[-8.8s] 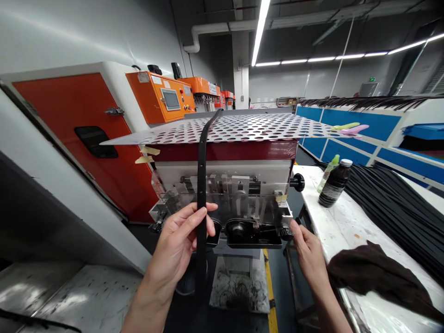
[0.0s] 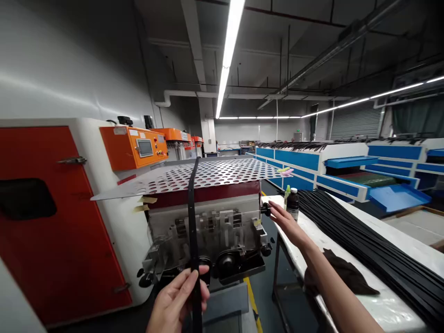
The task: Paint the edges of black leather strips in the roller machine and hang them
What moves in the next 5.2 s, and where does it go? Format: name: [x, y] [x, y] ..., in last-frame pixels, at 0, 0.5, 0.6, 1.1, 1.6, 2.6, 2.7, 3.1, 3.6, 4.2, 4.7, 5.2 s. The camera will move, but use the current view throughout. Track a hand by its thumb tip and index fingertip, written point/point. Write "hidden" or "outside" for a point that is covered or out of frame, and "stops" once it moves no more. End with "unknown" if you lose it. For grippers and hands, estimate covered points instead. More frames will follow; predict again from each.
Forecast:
black leather strip: [192, 227] [196, 228] [196, 229] [203, 242] [205, 243] [196, 141] [196, 143] [196, 156] [197, 159] [206, 195] [219, 198] [222, 198]
left hand: [199, 271]/[205, 270] [205, 272]/[211, 268] [204, 271]/[211, 267] [213, 279]/[221, 288] [207, 278]/[211, 275] [203, 120]/[205, 127] [205, 126]/[206, 132] [205, 142]/[201, 147] [205, 144]/[203, 149] [212, 177]/[200, 188] outside outside
right hand: [273, 208]/[269, 201] [272, 209]/[264, 203] [271, 208]/[264, 203] [273, 240]/[266, 238] [206, 328]/outside [192, 193]/[202, 194] [192, 195]/[201, 198] [195, 206]/[202, 210] [199, 207]/[206, 210] [213, 234]/[225, 234] [228, 309]/[228, 296] [228, 326]/[230, 323]

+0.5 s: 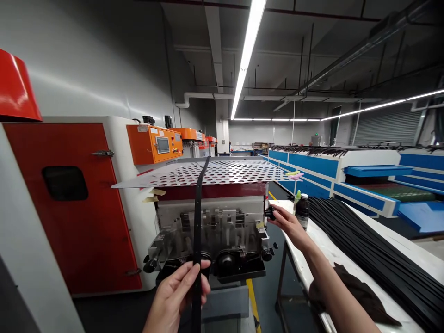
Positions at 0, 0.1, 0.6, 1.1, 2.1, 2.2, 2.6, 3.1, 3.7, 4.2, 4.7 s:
black leather strip: [198, 222] [198, 223] [203, 236] [204, 238] [201, 138] [201, 140] [201, 153] [202, 156] [210, 192] [225, 196] [228, 197]
left hand: [202, 265]/[209, 262] [201, 264]/[209, 262] [208, 273]/[216, 283] [202, 270]/[208, 269] [209, 118]/[211, 125] [211, 124]/[212, 130] [210, 140]/[206, 144] [210, 141]/[209, 146] [216, 174]/[204, 184] outside outside
right hand: [276, 211]/[269, 205] [276, 211]/[269, 205] [273, 244]/[266, 240] [197, 318]/[209, 332] [195, 187]/[205, 189] [194, 190]/[204, 193] [197, 201]/[204, 205] [201, 202]/[208, 205] [213, 229]/[224, 231] [224, 306]/[227, 294] [224, 323]/[226, 320]

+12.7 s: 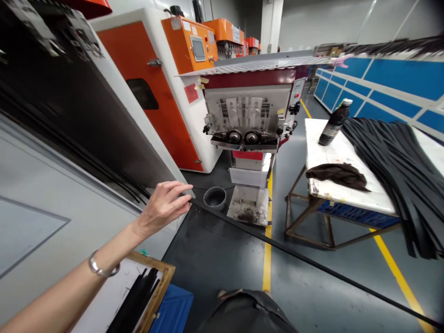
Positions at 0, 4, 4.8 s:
black leather strip: [305, 258] [53, 87] [3, 126]

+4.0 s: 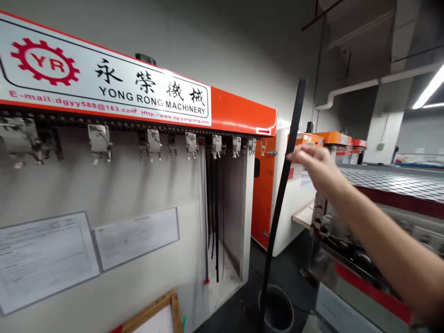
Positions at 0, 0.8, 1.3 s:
black leather strip: [281, 190] [226, 186] [222, 182]
right hand: [294, 152]/[292, 159] [229, 202]/[232, 201] [220, 196]/[223, 194]

